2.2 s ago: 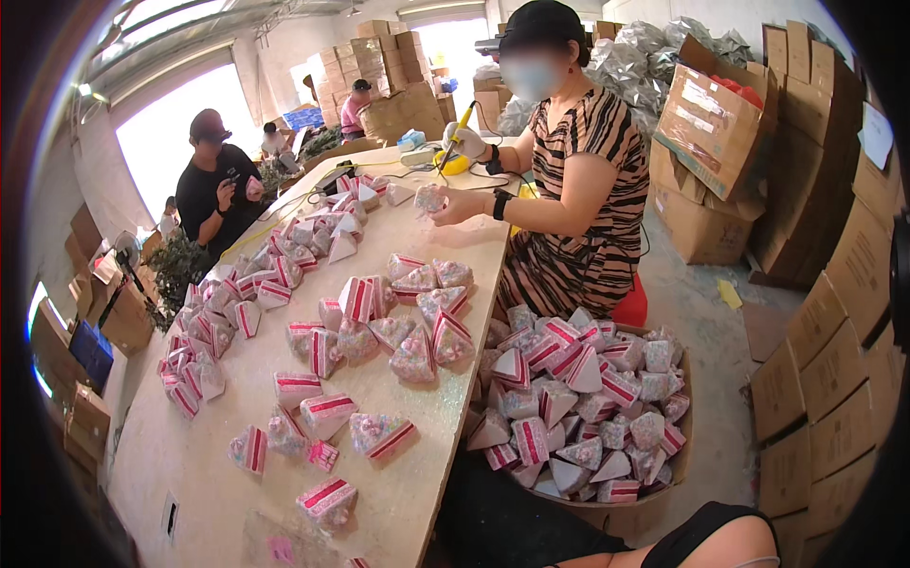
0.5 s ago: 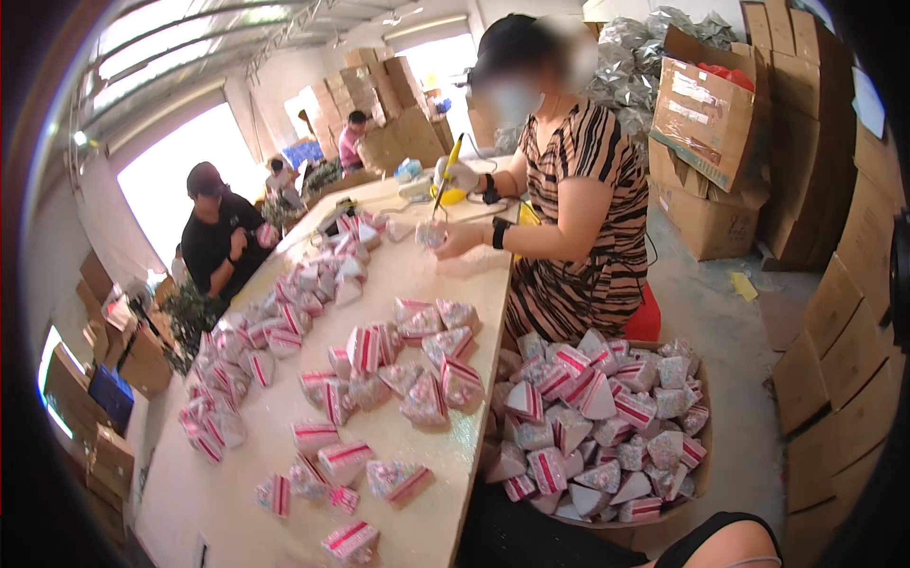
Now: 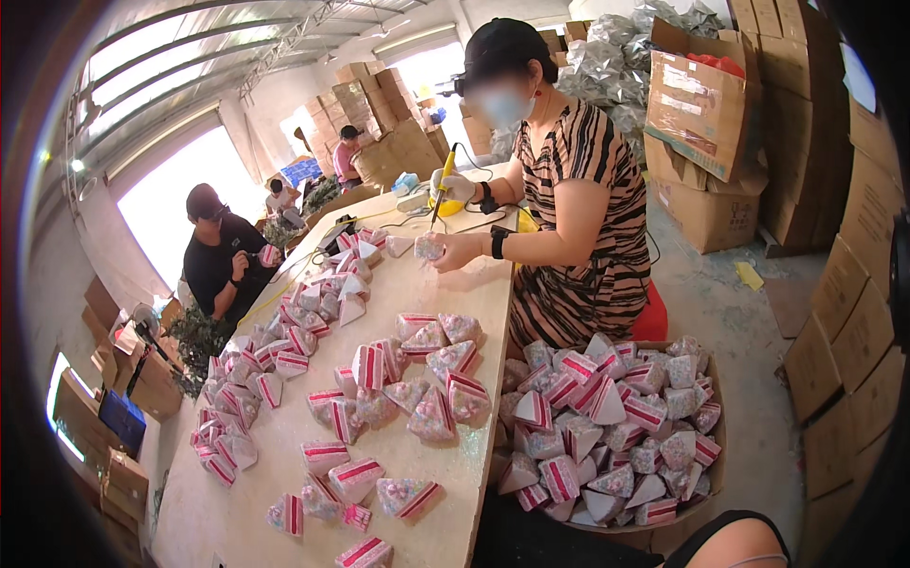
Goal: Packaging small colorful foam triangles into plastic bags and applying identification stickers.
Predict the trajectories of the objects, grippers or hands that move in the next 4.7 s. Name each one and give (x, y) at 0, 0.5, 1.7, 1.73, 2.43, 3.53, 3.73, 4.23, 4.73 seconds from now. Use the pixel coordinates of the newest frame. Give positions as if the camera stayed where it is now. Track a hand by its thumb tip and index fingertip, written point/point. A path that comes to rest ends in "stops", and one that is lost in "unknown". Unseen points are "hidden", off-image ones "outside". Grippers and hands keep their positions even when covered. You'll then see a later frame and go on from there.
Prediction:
right hand: outside outside (483, 560)/(469, 564) (482, 562)/(468, 567) outside outside outside outside outside

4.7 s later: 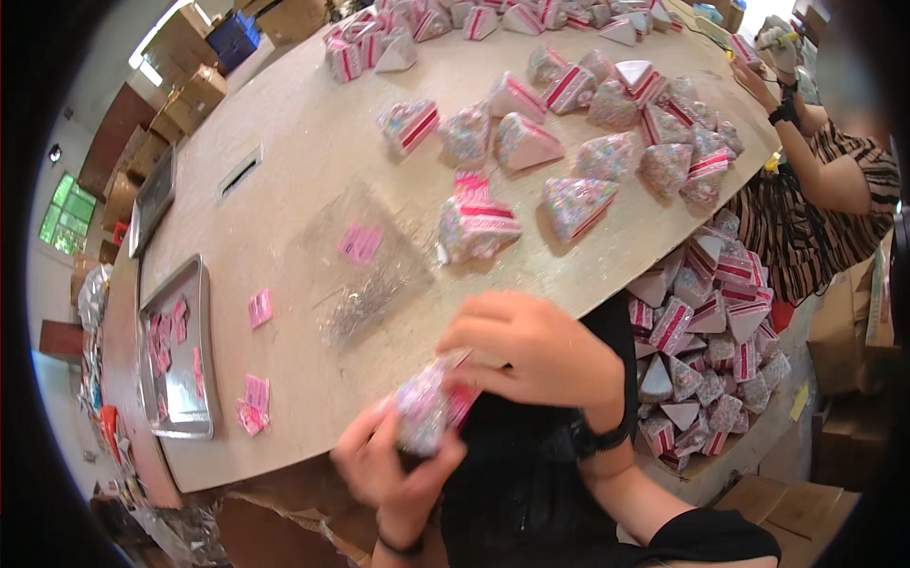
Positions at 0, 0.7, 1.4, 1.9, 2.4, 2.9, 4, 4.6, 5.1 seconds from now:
small pink label tag: (257, 390) (257, 390) (257, 390) (265, 391) hidden hidden (372, 409) (511, 343) (493, 341)
left hand: (430, 441)/(395, 416) (447, 444)/(404, 412) (354, 390)/(336, 381) (289, 408)/(266, 392) (281, 400)/(276, 401) (266, 402)/(267, 401) (340, 361)/(342, 395) (457, 296)/(460, 334) (446, 297)/(444, 332)
right hand: (464, 364)/(468, 350) (542, 334)/(535, 284) (570, 328)/(573, 326) (568, 304)/(570, 312) (482, 311)/(481, 293) (483, 305)/(487, 295) (591, 178)/(598, 177) (567, 179)/(565, 166) (572, 229)/(547, 177)

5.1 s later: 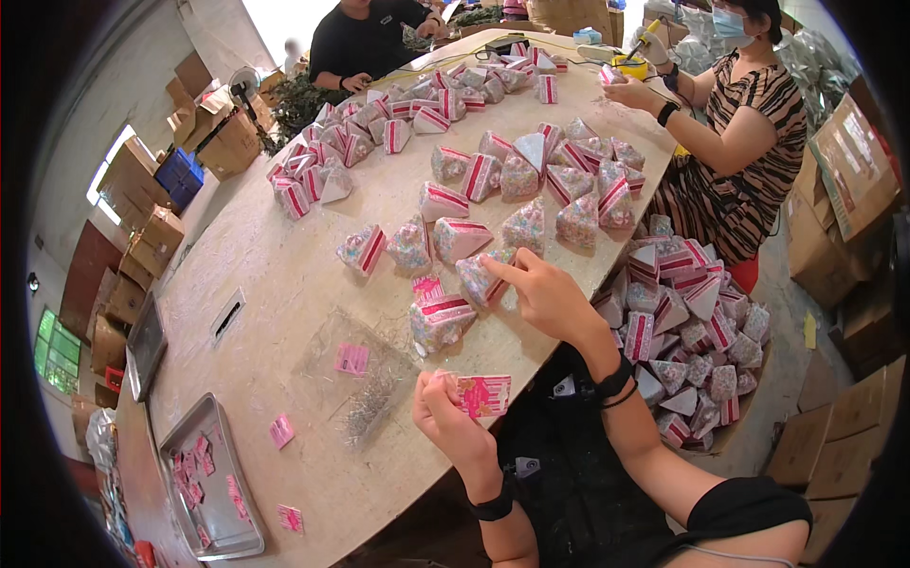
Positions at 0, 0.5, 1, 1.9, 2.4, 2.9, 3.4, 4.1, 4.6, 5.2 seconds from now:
small pink label tag: (482, 396) (484, 392) (485, 354) (517, 359) (540, 383) (549, 390) (557, 397) (596, 399) (587, 395) hidden
left hand: (436, 375)/(443, 402) (438, 371)/(448, 397) (510, 366)/(503, 336) (518, 374)/(509, 363) (515, 373)/(510, 379) (540, 367)/(532, 370) (532, 362)/(522, 371) (569, 391)/(567, 359) (563, 393)/(557, 368) (516, 363)/(509, 372)
right hand: (520, 292)/(487, 259) (521, 283)/(494, 250) (524, 340)/(523, 330) (525, 363)/(529, 353) (535, 371)/(536, 363) (547, 356)/(539, 350) (541, 366)/(535, 372) (580, 386)/(589, 383) (571, 379)/(587, 379) (528, 376)/(526, 364)

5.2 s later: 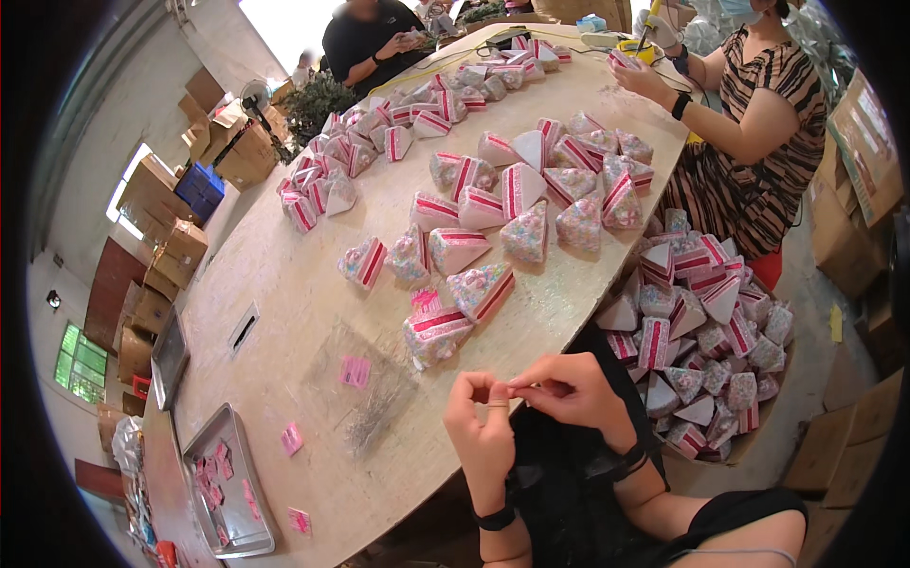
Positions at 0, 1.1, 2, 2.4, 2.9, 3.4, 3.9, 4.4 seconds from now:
sprinkled foam cake slice: (481, 291) (484, 306) (493, 403) (486, 408) (488, 420) (476, 433) (481, 526) outside
left hand: (495, 386)/(489, 395) (473, 328)/(449, 305) (520, 432)/(469, 402) (512, 438)/(467, 411) (511, 444)/(470, 423) (501, 458)/(475, 445) (511, 553)/(461, 547) outside
right hand: (508, 398)/(504, 387) (558, 354)/(562, 347) (534, 410)/(540, 402) (527, 414)/(532, 410) (531, 425)/(534, 419) (516, 448)/(516, 435) (504, 545)/(486, 533) (458, 464)/(453, 446)

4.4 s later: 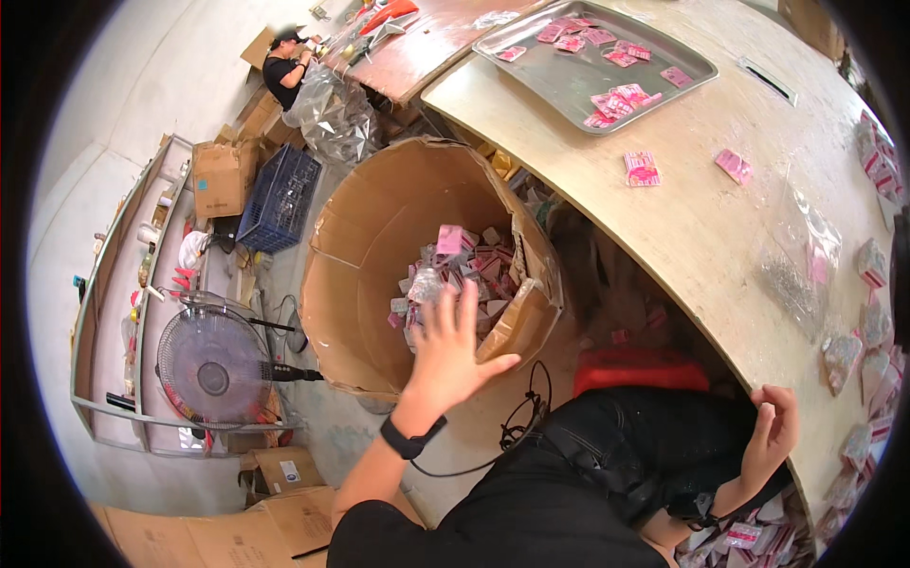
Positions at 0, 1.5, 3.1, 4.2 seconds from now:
left hand: (508, 356)/(471, 285) (810, 290)/(812, 297) (892, 285)/(892, 275) (868, 339)/(865, 338)
right hand: (759, 404)/(765, 390) (747, 389)/(754, 387) (740, 383)/(753, 386) (782, 435)/(803, 416)

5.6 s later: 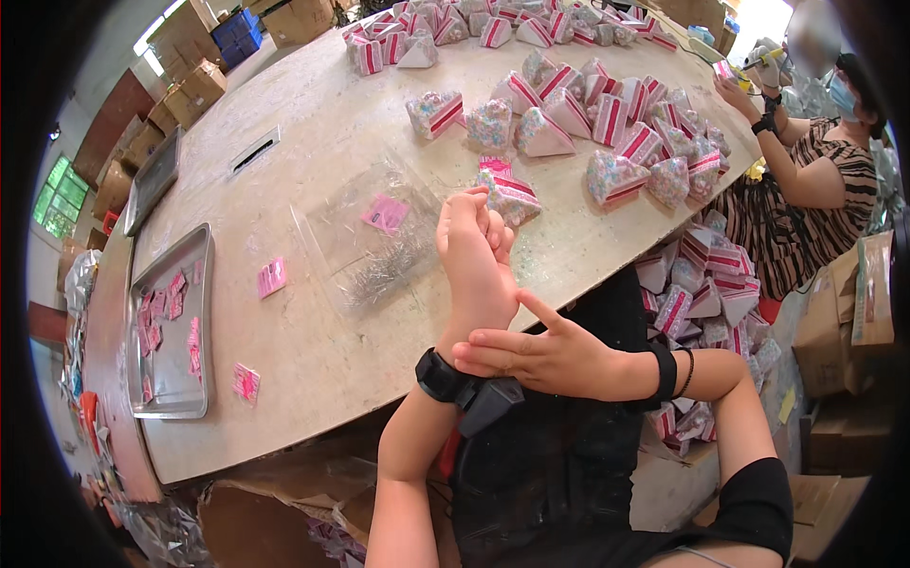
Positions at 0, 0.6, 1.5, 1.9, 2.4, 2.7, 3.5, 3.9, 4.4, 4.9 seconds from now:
sprinkled foam cake slice: (512, 199) (497, 192) (416, 318) (435, 295) stops
small pink label tag: (246, 383) (246, 383) (246, 383) (246, 383) (267, 366) (273, 366) (279, 359) (289, 368) (409, 406) (623, 269)
left hand: (477, 186)/(480, 186) (483, 220)/(471, 207) (457, 315)/(410, 287) (338, 339)/(305, 327) (276, 354)/(256, 352) (278, 354)/(269, 351) (289, 355)/(272, 341) (293, 360)/(278, 346) (377, 377)/(349, 361) (626, 289)/(618, 263)
right hand: (507, 360)/(447, 360) (505, 217)/(503, 158) (502, 337)/(491, 275) (509, 346)/(501, 265) (484, 261)/(499, 218) (489, 248)/(487, 242) (518, 288)/(504, 252) (518, 257)/(511, 239) (529, 252)/(534, 235) (621, 270)/(629, 264)

